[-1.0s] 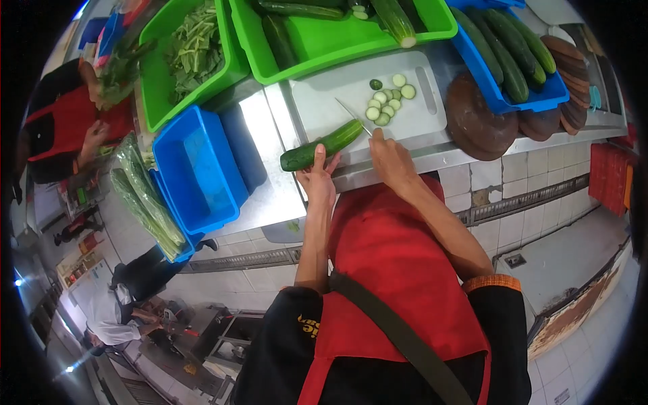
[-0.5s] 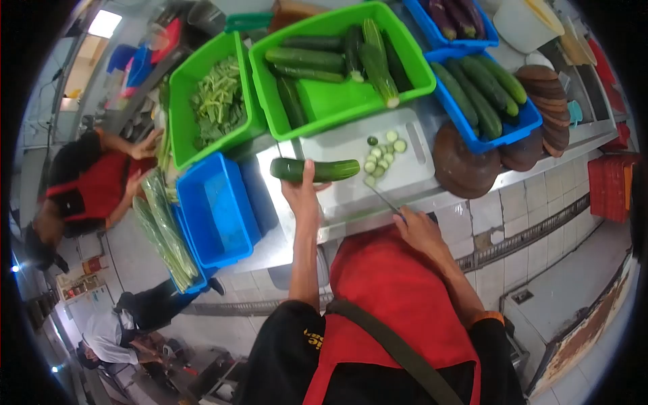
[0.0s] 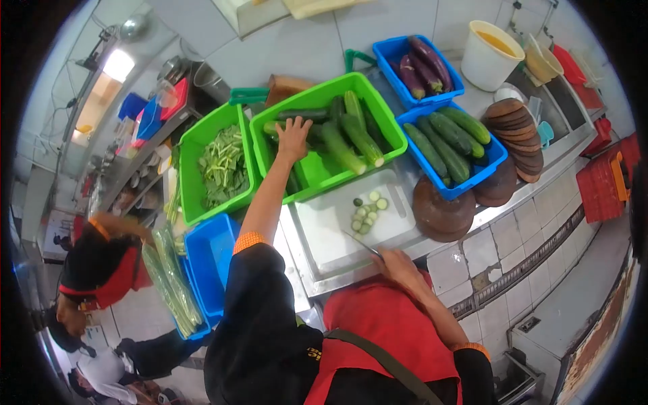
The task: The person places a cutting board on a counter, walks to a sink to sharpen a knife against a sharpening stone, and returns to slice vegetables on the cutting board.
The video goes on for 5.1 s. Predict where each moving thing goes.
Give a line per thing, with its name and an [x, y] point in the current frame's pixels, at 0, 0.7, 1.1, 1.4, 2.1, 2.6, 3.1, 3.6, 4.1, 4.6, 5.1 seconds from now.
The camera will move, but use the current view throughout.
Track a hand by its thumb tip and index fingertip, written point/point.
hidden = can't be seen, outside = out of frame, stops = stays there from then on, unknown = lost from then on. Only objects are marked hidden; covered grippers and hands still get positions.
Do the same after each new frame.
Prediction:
blue-handled knife: [367, 247] [383, 238] [361, 240] [356, 235] [375, 249] [359, 234] [352, 236] [356, 241] [370, 236] [349, 238] [353, 243]
thick green cucumber: [294, 130] [320, 204] [323, 251] [322, 252] [324, 240] [319, 251] [319, 248] [321, 246] [306, 245] stops
left hand: [307, 147]/[309, 122] [335, 211]/[313, 196] [346, 249]/[327, 241] [346, 250]/[328, 241] [344, 240]/[327, 232] [342, 246]/[323, 240] [342, 246]/[324, 239] [342, 245]/[324, 240] [304, 237]/[300, 231] [301, 251]/[302, 249] [295, 248]/[300, 246]
right hand: [375, 256]/[381, 253] [386, 245]/[392, 245] [371, 253]/[379, 252] [365, 250]/[374, 249] [385, 263]/[393, 262] [371, 252]/[379, 251] [363, 251]/[371, 251] [369, 255]/[372, 252] [375, 252]/[382, 252] [357, 254]/[365, 254] [365, 257]/[371, 256]

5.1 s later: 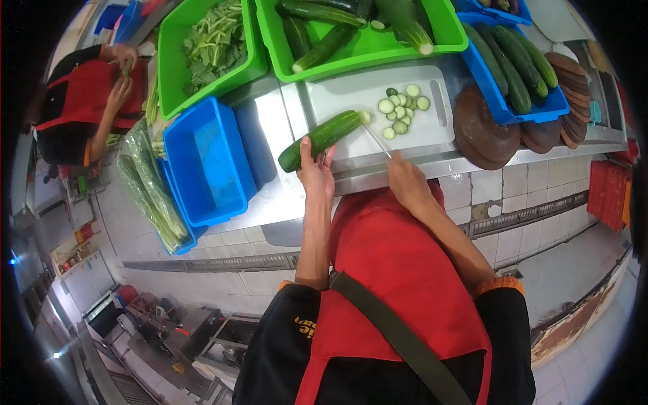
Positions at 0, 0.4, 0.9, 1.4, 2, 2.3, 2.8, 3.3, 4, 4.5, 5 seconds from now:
blue-handled knife: [378, 142] [390, 148] [394, 145] [393, 147] [470, 21] outside outside [376, 130] [384, 135] [373, 124] [393, 143]
thick green cucumber: [321, 140] [342, 112] outside outside outside outside outside [430, 12] stops
slender striped green cucumber: [320, 12] [320, 12] [320, 12] [320, 11] outside [343, 35] [345, 81] [322, 155] [335, 141] [335, 141] [324, 137]
left hand: [304, 139]/[310, 136] [277, 96]/[311, 90] [339, 2]/outside [322, 25]/[337, 1] [305, 17]/outside [348, 57]/[339, 43] [351, 101]/[339, 89] [333, 158]/[320, 142] [360, 138]/[343, 125] [359, 137]/[343, 125] [326, 129]/[313, 122]
right hand: [390, 162]/[396, 162] [402, 167]/[408, 164] [400, 160]/[409, 159] [397, 160]/[409, 163] [447, 43]/[465, 31] [422, 4]/outside outside [391, 146]/[398, 147] [398, 156]/[402, 156] [391, 152]/[391, 146] [405, 165]/[409, 164]

